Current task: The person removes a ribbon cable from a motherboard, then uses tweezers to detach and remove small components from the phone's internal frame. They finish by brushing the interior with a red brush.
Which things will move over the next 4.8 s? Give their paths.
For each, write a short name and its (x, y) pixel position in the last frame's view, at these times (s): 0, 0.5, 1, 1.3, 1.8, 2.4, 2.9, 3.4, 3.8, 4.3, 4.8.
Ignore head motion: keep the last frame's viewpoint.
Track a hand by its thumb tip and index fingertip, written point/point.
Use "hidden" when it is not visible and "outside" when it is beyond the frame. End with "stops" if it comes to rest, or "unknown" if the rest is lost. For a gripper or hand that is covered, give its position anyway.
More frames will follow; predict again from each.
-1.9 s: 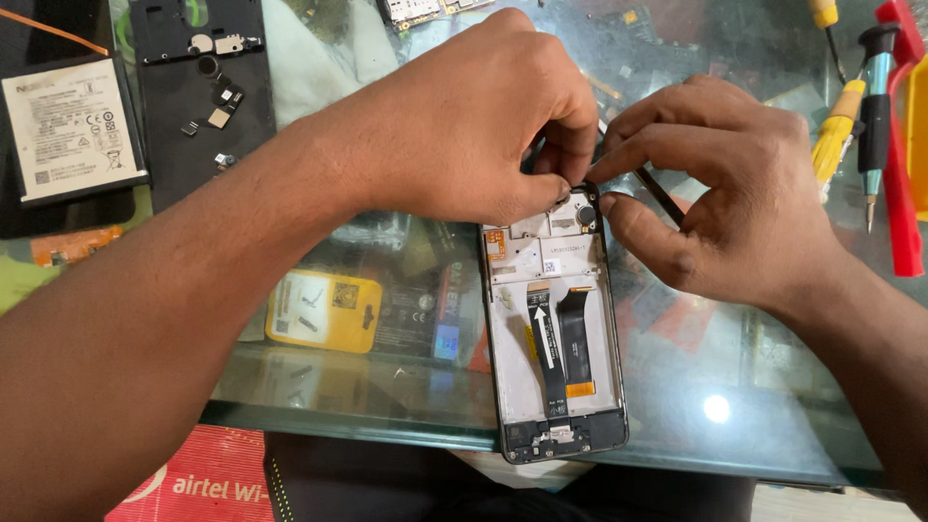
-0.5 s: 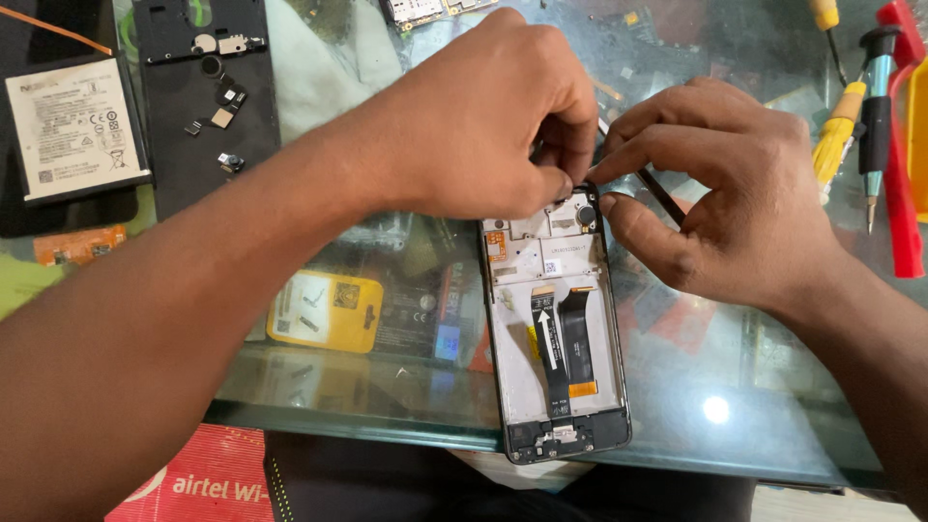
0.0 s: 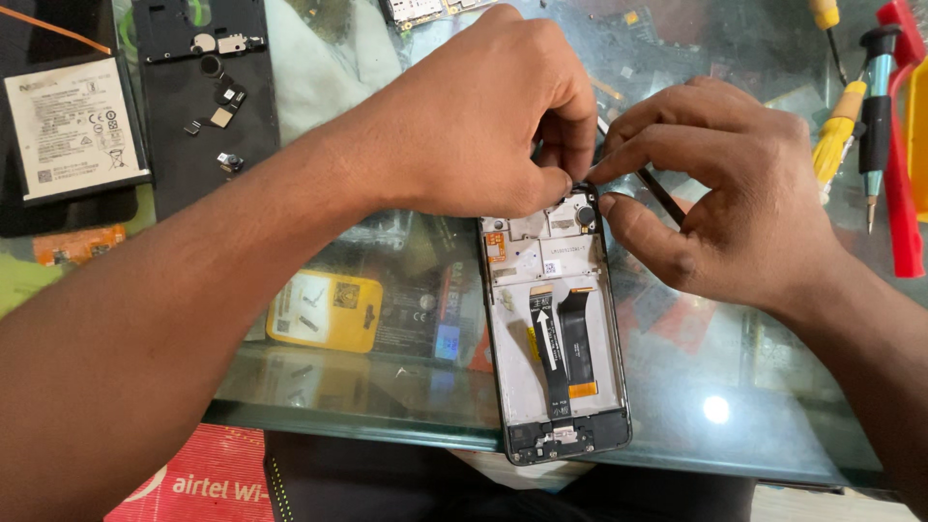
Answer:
metal tweezers: (651, 184) (651, 184) (651, 184) (651, 184) (651, 184) (651, 184) (651, 184) (606, 141) (594, 145) (635, 99) (689, 74)
left hand: (551, 172)/(567, 164) (550, 185)/(566, 167) (535, 186)/(561, 161) (537, 178)/(556, 148) (540, 191)/(558, 170) (544, 201)/(553, 191) (525, 187)/(540, 170) (538, 95)/(554, 80) (546, 97)/(546, 89) (579, 45)/(560, 38) unknown
right hand: (620, 205)/(609, 173) (621, 209)/(607, 174) (622, 201)/(607, 167) (609, 230)/(584, 200) (614, 203)/(606, 172) (612, 221)/(613, 190) (688, 116)/(701, 89) (632, 161)/(635, 144) (629, 167)/(626, 150) (637, 127)/(655, 100) (718, 127)/(745, 75)

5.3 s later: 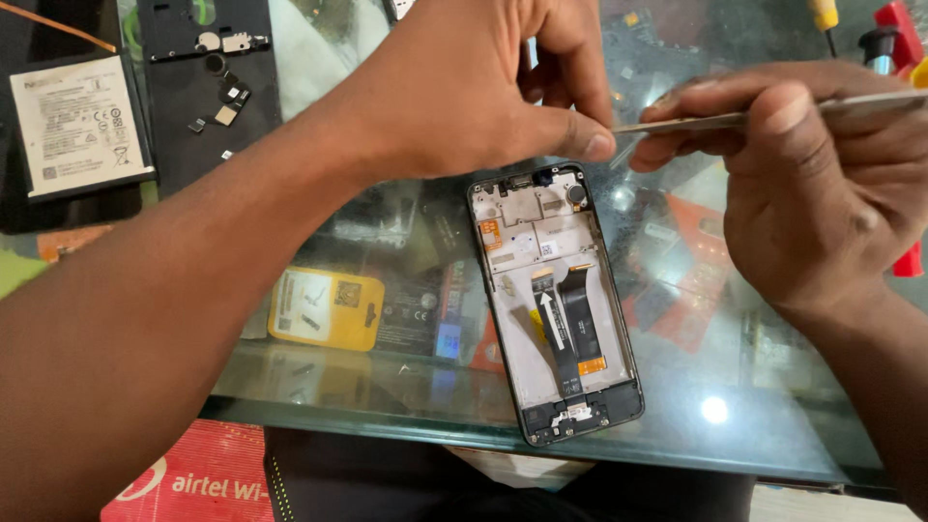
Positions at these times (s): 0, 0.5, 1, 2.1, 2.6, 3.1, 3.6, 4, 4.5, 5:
metal tweezers: (754, 117) (716, 119) (708, 136) (722, 159) (715, 163) (721, 167) (717, 164) (718, 163) stops
left hand: (600, 148)/(585, 126) (491, 207)/(557, 150) (496, 208)/(548, 165) (506, 201)/(530, 163) stops
right hand: (794, 125)/(726, 127) (667, 131)/(652, 124) (638, 147)/(623, 142) (645, 167)/(629, 162) (638, 172)/(631, 156) (635, 171)/(627, 158) (640, 167)/(635, 152) (651, 162)/(641, 154) stops

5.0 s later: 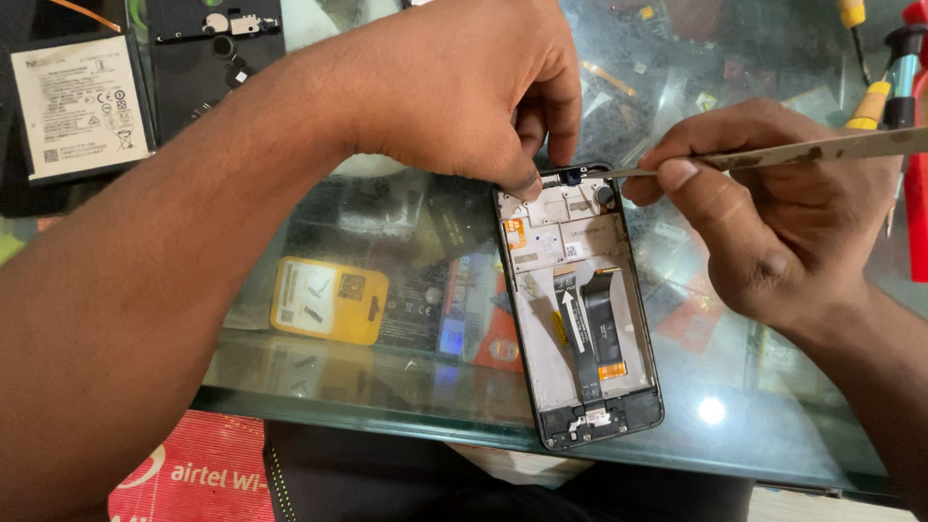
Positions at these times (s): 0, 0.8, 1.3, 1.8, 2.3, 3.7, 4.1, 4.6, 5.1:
left hand: (522, 200)/(547, 162) (551, 173)/(554, 152) (559, 164)/(561, 147) (559, 175)/(561, 153) (553, 168)/(560, 156) (548, 165)/(560, 152) (547, 164)/(560, 151) (550, 170)/(559, 154) (551, 179)/(554, 157)
right hand: (678, 160)/(669, 152) (684, 161)/(673, 160) (690, 157)/(675, 156) (676, 164)/(665, 155) (694, 150)/(674, 150) (676, 163)/(667, 155) (670, 172)/(660, 164) (690, 162)/(678, 164) (677, 167)/(670, 163)

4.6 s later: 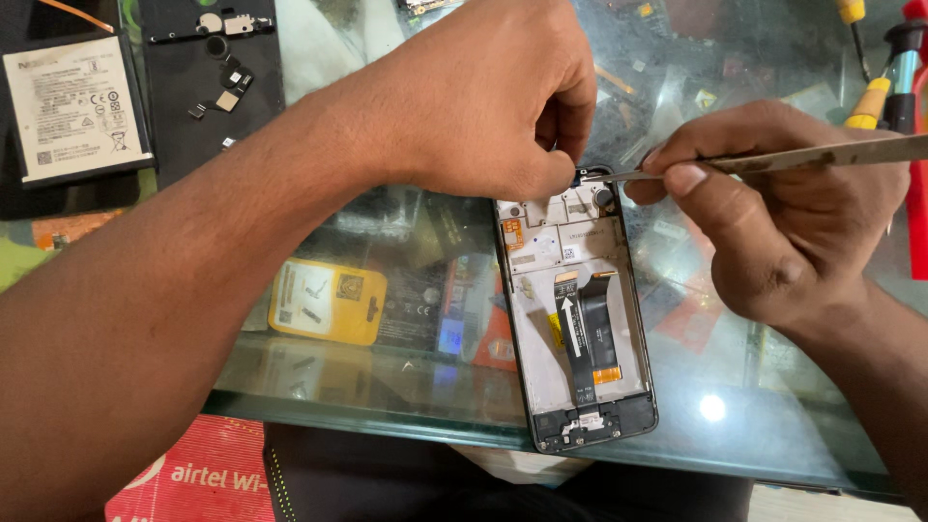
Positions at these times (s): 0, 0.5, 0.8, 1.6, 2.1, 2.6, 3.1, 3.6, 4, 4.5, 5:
metal tweezers: (761, 162) (762, 162) (763, 161) (761, 162) (781, 119) (750, 179) (740, 197) (739, 191) (741, 184) (734, 203) (737, 210)
left hand: (546, 167)/(555, 150) (548, 176)/(550, 153) (549, 177)/(544, 154) (546, 175)/(544, 155) (546, 145)/(544, 143) (523, 177)/(555, 156) (498, 225)/(574, 162) (500, 223)/(556, 169) stops
right hand: (689, 158)/(677, 160) (675, 163)/(669, 158) (692, 157)/(679, 157) (684, 158)/(671, 157) (761, 122)/(732, 123) (661, 170)/(650, 158) (637, 186)/(629, 179) (631, 189)/(627, 180) (626, 185)/(623, 170) (621, 190)/(622, 182) (620, 195)/(617, 185)

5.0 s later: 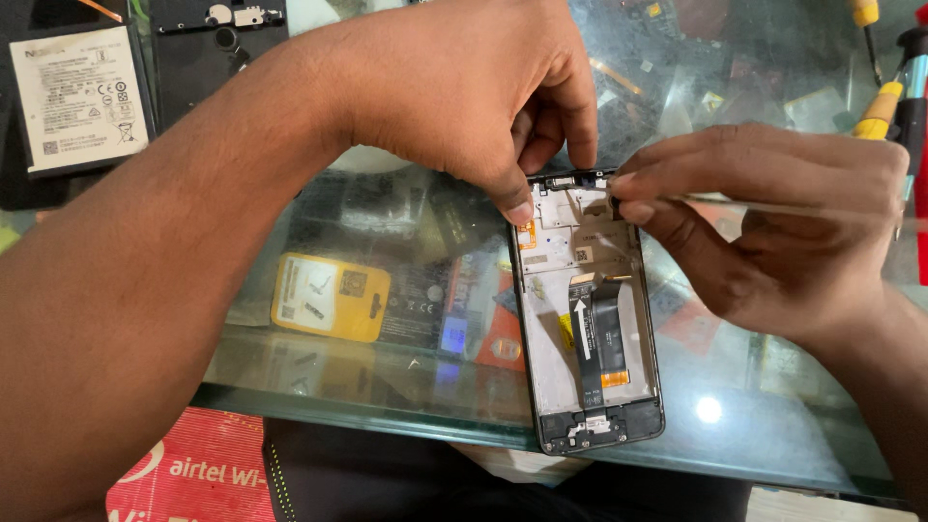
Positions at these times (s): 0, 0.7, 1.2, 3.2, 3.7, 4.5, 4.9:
opened phone frame: (586, 310) (576, 307) (577, 305) (671, 462) (594, 417) (504, 390) (514, 402)
metal tweezers: (754, 207) (732, 290) (736, 269) (692, 128) stops
yellow screwdriver: (877, 113) (877, 113) (877, 113) (877, 113) (877, 113) outside outside
left hand: (513, 223)/(566, 164) (508, 222)/(561, 163) (507, 221)/(558, 163) (690, 470)/(613, 308) (650, 520)/(601, 415) (528, 465)/(522, 386) (542, 476)/(535, 396)
right hand: (633, 191)/(631, 181) (620, 205)/(601, 200) (626, 216)/(607, 198) (802, 124)/(789, 136) outside (863, 291)/(919, 238) (852, 273)/(920, 268)

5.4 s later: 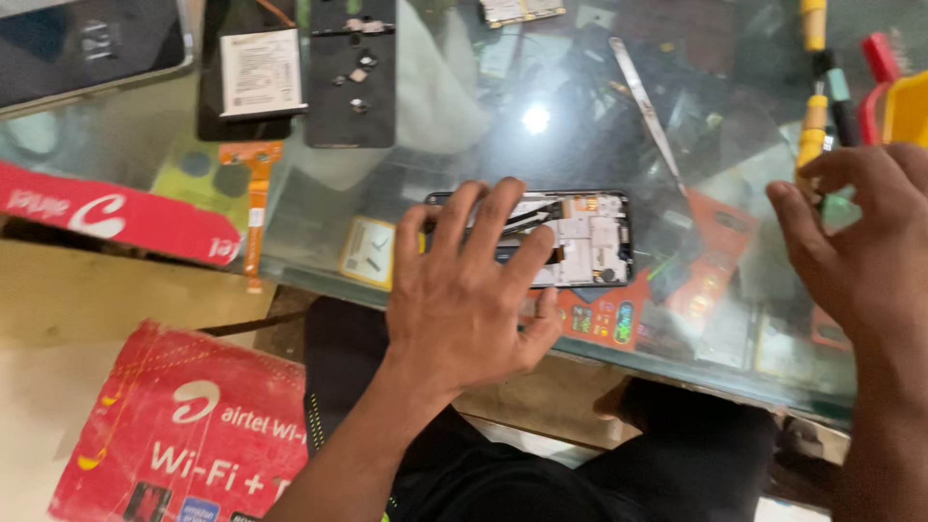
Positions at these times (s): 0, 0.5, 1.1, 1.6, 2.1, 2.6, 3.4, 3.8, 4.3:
opened phone frame: (529, 239) (531, 230) (533, 227) (531, 225) (526, 226) (527, 224) (527, 217) (539, 222) (542, 225)
red brush: (871, 104) (871, 104) (871, 104) (897, 122) (796, 197) (684, 282) (650, 242) (669, 284) (659, 202)
left hand: (545, 296)/(540, 237) (547, 284)/(541, 224) (546, 284)/(537, 223) (548, 280)/(540, 221) (548, 280)/(539, 221) (553, 280)/(541, 218) (553, 271)/(538, 210) (559, 272)/(535, 220) (557, 273)/(542, 216)
right hand: (787, 200)/(816, 194) (763, 244)/(844, 188) (757, 264)/(805, 199) (896, 223)/(914, 210) outside (757, 368)/(774, 348) (691, 348)/(687, 294) (686, 335)/(677, 267) (678, 288)/(683, 233)

